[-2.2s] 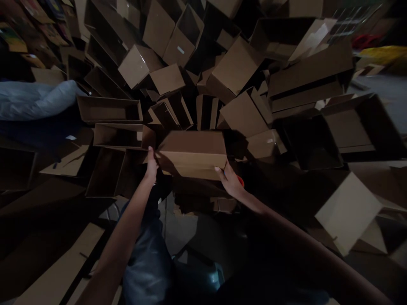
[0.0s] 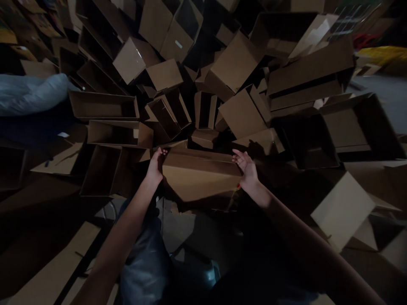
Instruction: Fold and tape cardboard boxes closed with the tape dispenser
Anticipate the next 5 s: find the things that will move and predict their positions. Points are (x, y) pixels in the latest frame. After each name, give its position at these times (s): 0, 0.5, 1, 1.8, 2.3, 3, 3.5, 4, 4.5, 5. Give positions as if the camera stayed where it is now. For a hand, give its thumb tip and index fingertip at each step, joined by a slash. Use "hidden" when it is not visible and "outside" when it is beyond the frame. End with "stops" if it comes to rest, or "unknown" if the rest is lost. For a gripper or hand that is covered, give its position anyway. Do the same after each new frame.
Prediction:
brown cardboard box: (201, 175) (200, 177) (201, 163) (200, 167) (197, 174) stops
left hand: (162, 146)/(164, 150) (167, 151)/(170, 149) (182, 163)/(170, 145) (183, 166)/(171, 155) (190, 174)/(166, 157) (197, 178)/(169, 158) (198, 179)/(169, 157) (196, 178)/(169, 156) (190, 176)/(169, 155) (184, 173)/(166, 150)
right hand: (245, 148)/(232, 150) (227, 162)/(224, 163) (218, 162)/(238, 140) (213, 167)/(233, 145) (204, 175)/(223, 160) (201, 177)/(219, 160) (202, 179)/(219, 162) (203, 178)/(218, 163) (208, 177)/(218, 160) (211, 175)/(219, 160)

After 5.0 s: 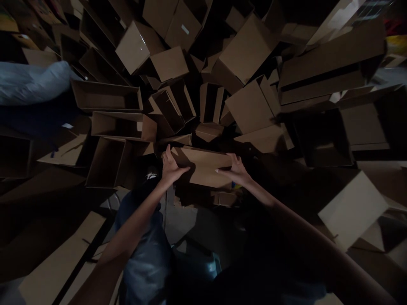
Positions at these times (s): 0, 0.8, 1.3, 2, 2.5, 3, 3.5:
left hand: (188, 167)/(170, 144) (178, 165)/(172, 148) (175, 164)/(172, 149) (173, 159)/(172, 153) (189, 164)/(171, 153) (193, 165)/(174, 156) (189, 166)/(172, 155)
right hand: (216, 170)/(225, 155) (223, 169)/(224, 154) (225, 170)/(224, 154) (228, 169)/(225, 150) (228, 169)/(226, 152) (218, 169)/(225, 156) (221, 170)/(225, 155)

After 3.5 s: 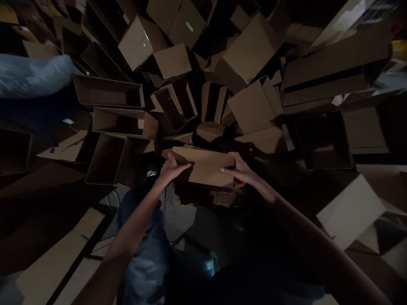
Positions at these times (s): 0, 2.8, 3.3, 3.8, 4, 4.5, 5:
left hand: (190, 165)/(173, 154) (176, 163)/(174, 152) unknown
right hand: (222, 169)/(226, 155) (230, 173)/(226, 153) stops

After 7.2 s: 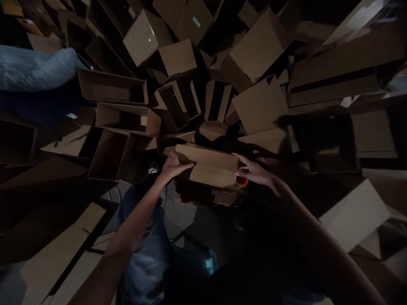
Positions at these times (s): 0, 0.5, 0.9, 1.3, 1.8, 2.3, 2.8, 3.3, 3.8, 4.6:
right hand: (235, 172)/(231, 152) (235, 173)/(231, 152) (235, 173)/(231, 152) (235, 173)/(231, 153) (235, 172)/(231, 153) (235, 174)/(231, 153) (235, 173)/(231, 152) (235, 173)/(231, 152) (234, 174)/(231, 152) (242, 176)/(239, 156)

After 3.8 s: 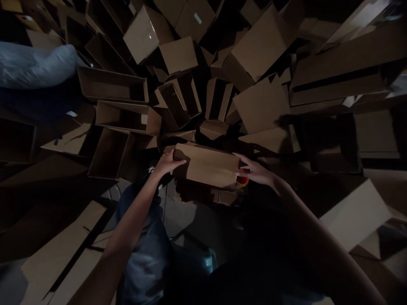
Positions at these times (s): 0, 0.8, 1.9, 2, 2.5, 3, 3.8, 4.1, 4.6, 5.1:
brown cardboard box: (207, 166) (212, 167) (220, 167) (218, 167) (212, 168) stops
left hand: (185, 161)/(178, 152) (184, 158)/(185, 153) (192, 159)/(191, 152) (192, 160)/(190, 151) (186, 164)/(182, 157) (185, 163)/(185, 155) (181, 163)/(181, 161) stops
right hand: (235, 173)/(231, 151) (242, 175)/(239, 155) (250, 177)/(250, 157) (248, 177)/(248, 158) (241, 177)/(239, 158) (241, 179)/(239, 159) (242, 180)/(240, 159) (242, 180)/(239, 159) (244, 179)/(243, 159) (235, 170)/(239, 157)

